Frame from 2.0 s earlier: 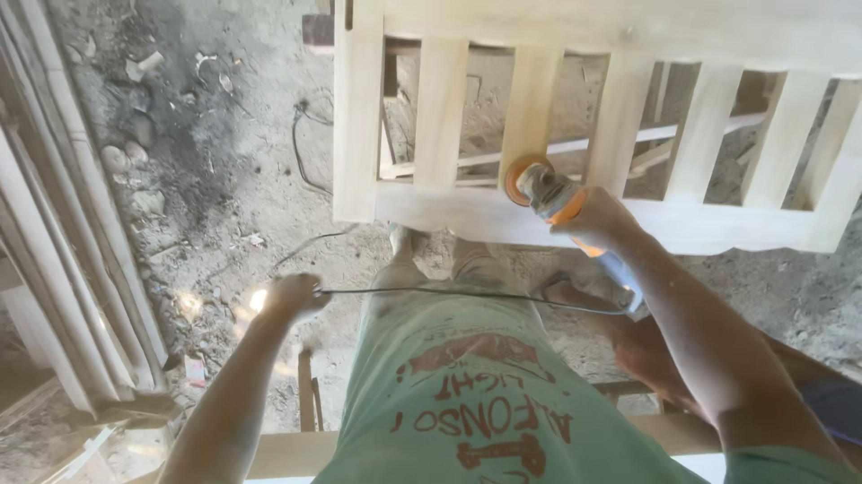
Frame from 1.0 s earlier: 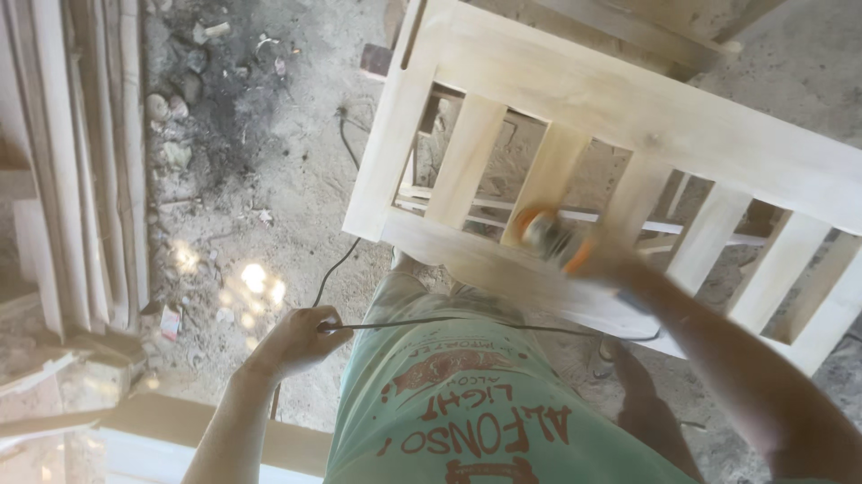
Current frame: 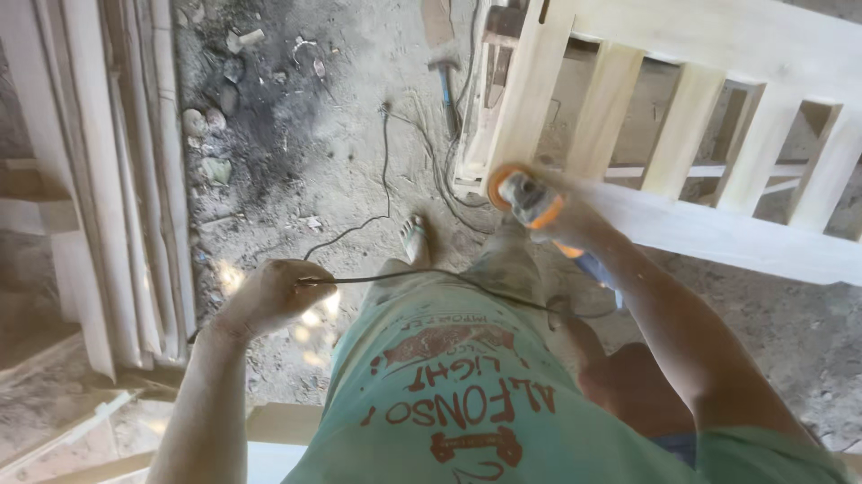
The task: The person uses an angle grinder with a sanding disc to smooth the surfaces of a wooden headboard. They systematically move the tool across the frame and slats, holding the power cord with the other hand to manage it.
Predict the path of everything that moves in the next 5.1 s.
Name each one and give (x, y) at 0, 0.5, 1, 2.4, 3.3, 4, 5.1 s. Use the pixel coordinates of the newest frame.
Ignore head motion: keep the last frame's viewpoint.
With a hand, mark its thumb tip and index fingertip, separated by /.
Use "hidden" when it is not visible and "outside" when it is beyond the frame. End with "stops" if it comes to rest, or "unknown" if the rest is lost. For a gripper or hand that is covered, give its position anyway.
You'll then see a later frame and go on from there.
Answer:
orange and black angle grinder: (550, 222) (584, 24) outside outside outside outside outside
black power cord: (451, 276) (458, 134) outside outside outside outside outside
left hand: (332, 288)/(336, 290) (328, 130)/(329, 132) outside outside outside outside outside
right hand: (537, 226)/(540, 178) (563, 28)/(564, 15) outside outside outside outside outside

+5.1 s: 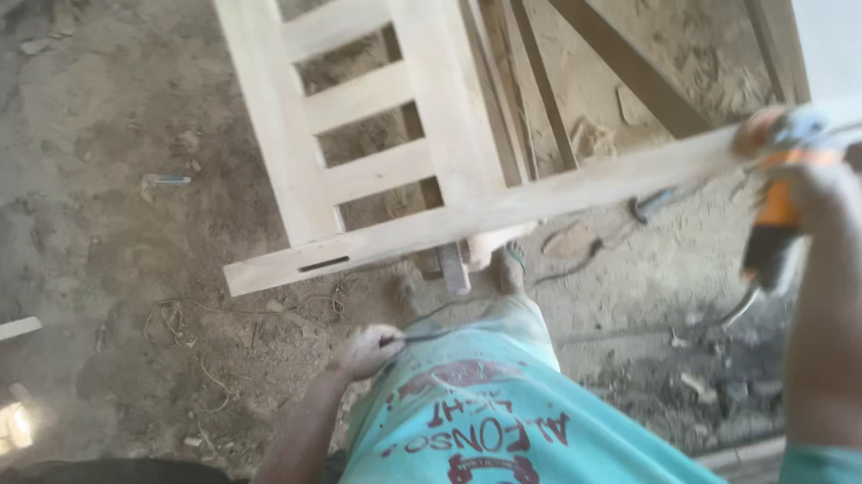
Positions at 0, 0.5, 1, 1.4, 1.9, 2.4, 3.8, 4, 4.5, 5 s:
orange and black angle grinder: (784, 195) (426, 273) (281, 309) (393, 285) (328, 249) (330, 266) (252, 317) (228, 325) (233, 321) (315, 304)
black power cord: (525, 327) (375, 354) (178, 413) (331, 375) (292, 350) (309, 361) (281, 355) (264, 355) (270, 351) (289, 340)
left hand: (398, 346)/(401, 350) (268, 414)/(271, 413) (35, 470)/(44, 456) (243, 409)/(250, 402) (203, 379)/(213, 374) (224, 411)/(233, 412) (205, 392)/(215, 387) (201, 388)/(207, 382) (194, 399)/(202, 396) (189, 370)/(197, 364)
right hand: (774, 136)/(766, 129) (407, 275)/(419, 266) (265, 312)/(278, 300) (377, 279)/(388, 273) (311, 253)/(327, 244) (315, 257)/(321, 242) (239, 318)/(251, 303) (218, 333)/(234, 324) (220, 319)/(232, 310) (298, 282)/(312, 279)

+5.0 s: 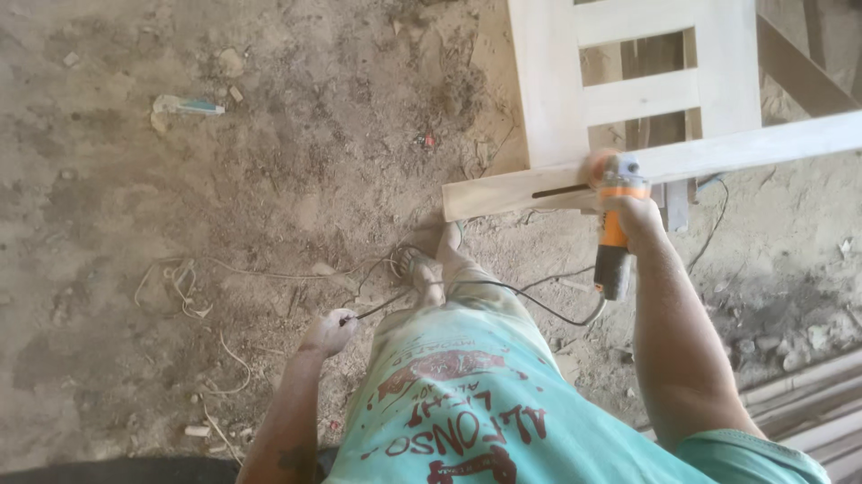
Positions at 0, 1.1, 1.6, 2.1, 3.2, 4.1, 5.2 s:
orange and black angle grinder: (617, 221) (703, 202) (707, 125) (665, 124) (562, 119) (557, 152) (524, 42)
black power cord: (478, 282) (541, 268) (546, 237) (508, 226) (407, 92) (463, 15) outside
left hand: (354, 318)/(352, 312) (398, 273)/(393, 269) (396, 249)/(392, 250) (365, 224)/(366, 221) outside outside outside
right hand: (600, 196)/(603, 196) (696, 170)/(695, 181) (697, 109)/(704, 105) (645, 112)/(653, 111) (554, 104)/(565, 111) (557, 129)/(565, 138) (534, 24)/(547, 41)

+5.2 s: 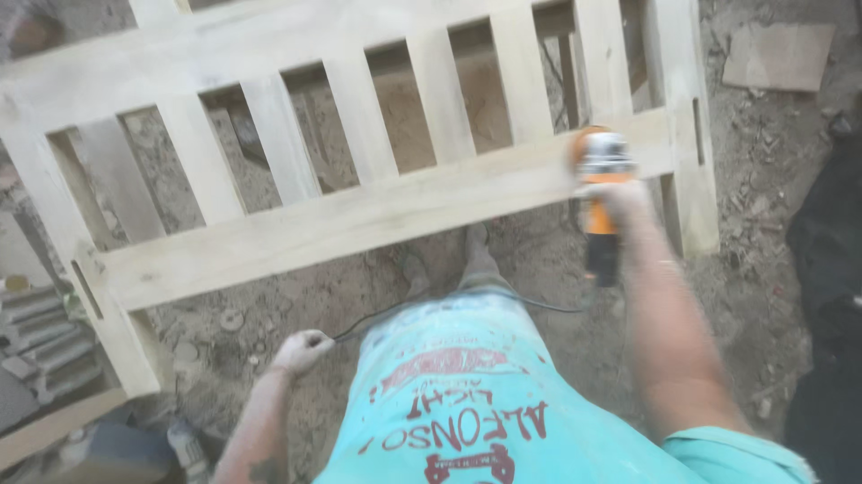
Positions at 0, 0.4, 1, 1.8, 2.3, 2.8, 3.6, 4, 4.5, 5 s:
orange and black angle grinder: (603, 202) (563, 235) (533, 237) (467, 271) (503, 243) (480, 196) (485, 99) (497, 110) (512, 63) (501, 77)
black power cord: (465, 292) (417, 320) (469, 284) (396, 323) (423, 297) (434, 280) (486, 238) (502, 230) (489, 221) (496, 235)
left hand: (333, 343)/(328, 342) (257, 354)/(242, 367) (380, 332)/(374, 327) (291, 384)/(286, 381) (310, 351)/(306, 346) (326, 345)/(323, 341) (360, 333)/(357, 330) (372, 314)/(370, 313) (374, 329)/(371, 327) (370, 310)/(366, 309)
right hand: (582, 192)/(592, 174) (537, 231)/(550, 221) (516, 248)/(525, 237) (443, 272)/(459, 258) (481, 249)/(494, 237) (467, 213)/(479, 192) (477, 114)/(482, 103) (495, 129)/(493, 120) (500, 85)/(502, 66) (492, 95)/(498, 79)

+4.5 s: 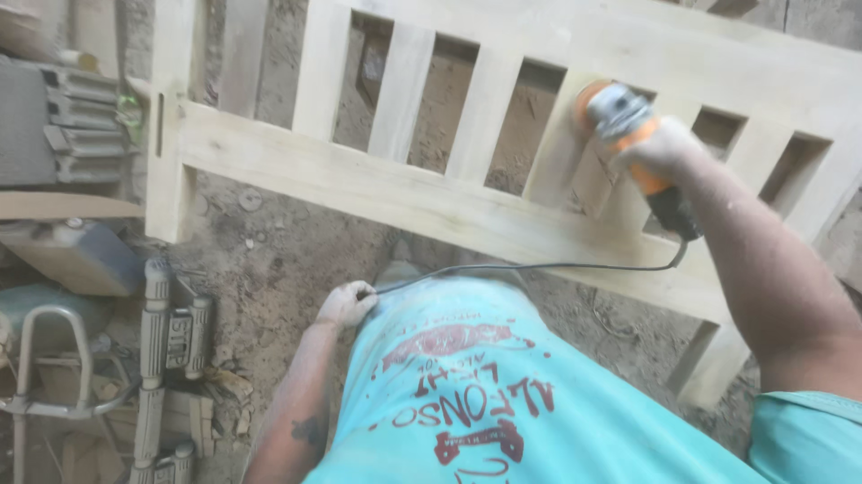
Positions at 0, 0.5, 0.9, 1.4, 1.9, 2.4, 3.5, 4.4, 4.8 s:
orange and black angle grinder: (636, 151) (617, 155) (571, 174) (725, 135) (846, 98) (625, 45) (572, 25) outside (165, 107)
black power cord: (525, 266) (525, 283) (496, 263) (569, 281) (630, 296) (593, 277) (523, 261) (368, 191) (367, 214)
left hand: (375, 302)/(372, 297) (382, 284)/(378, 280) (368, 267)/(362, 261) (431, 282)/(419, 280) (466, 305)/(455, 302) (452, 286)/(442, 282) (368, 265)/(366, 262) (292, 293)/(296, 294) (290, 283)/(296, 284)
right hand: (613, 163)/(624, 146) (600, 167)/(613, 154) (553, 181)/(563, 165) (703, 132)/(715, 128) (835, 76)/(855, 63) (605, 66)/(621, 54) (544, 18)/(563, 3) outside (147, 121)/(151, 115)

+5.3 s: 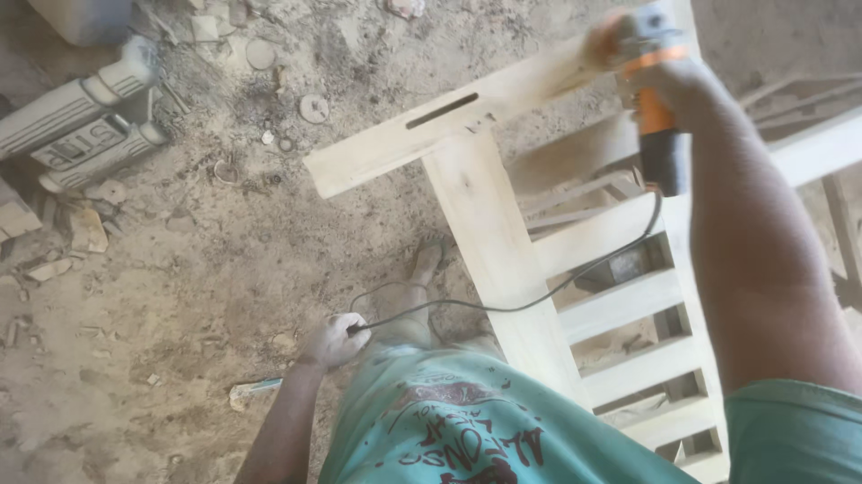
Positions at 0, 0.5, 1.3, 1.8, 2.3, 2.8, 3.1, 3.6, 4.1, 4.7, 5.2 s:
orange and black angle grinder: (656, 94) (508, 134) (500, 149) (388, 176) (439, 184) (376, 202) (388, 192) (479, 181) (532, 317) (560, 340) (520, 136)
black power cord: (525, 307) (483, 336) (453, 311) (443, 325) (440, 309) (408, 287) (421, 297) (450, 309) (508, 436) (543, 482) (494, 345)
left hand: (366, 331)/(364, 327) (345, 352)/(352, 353) (340, 357)/(342, 353) (340, 360)/(345, 370) (335, 367)/(343, 371) (335, 365)/(342, 363) (340, 362)/(344, 359) (342, 364)/(345, 360) (385, 445)/(386, 440) (425, 476)/(432, 458) (385, 415)/(391, 398)
right hand: (633, 83)/(641, 46) (483, 129)/(480, 110) (475, 147)/(475, 128) (367, 172)/(365, 167) (411, 193)/(424, 176) (359, 219)/(370, 198) (363, 198)/(369, 190) (453, 191)/(456, 168) (522, 332)/(526, 309) (558, 365)/(557, 341) (493, 157)/(493, 134)

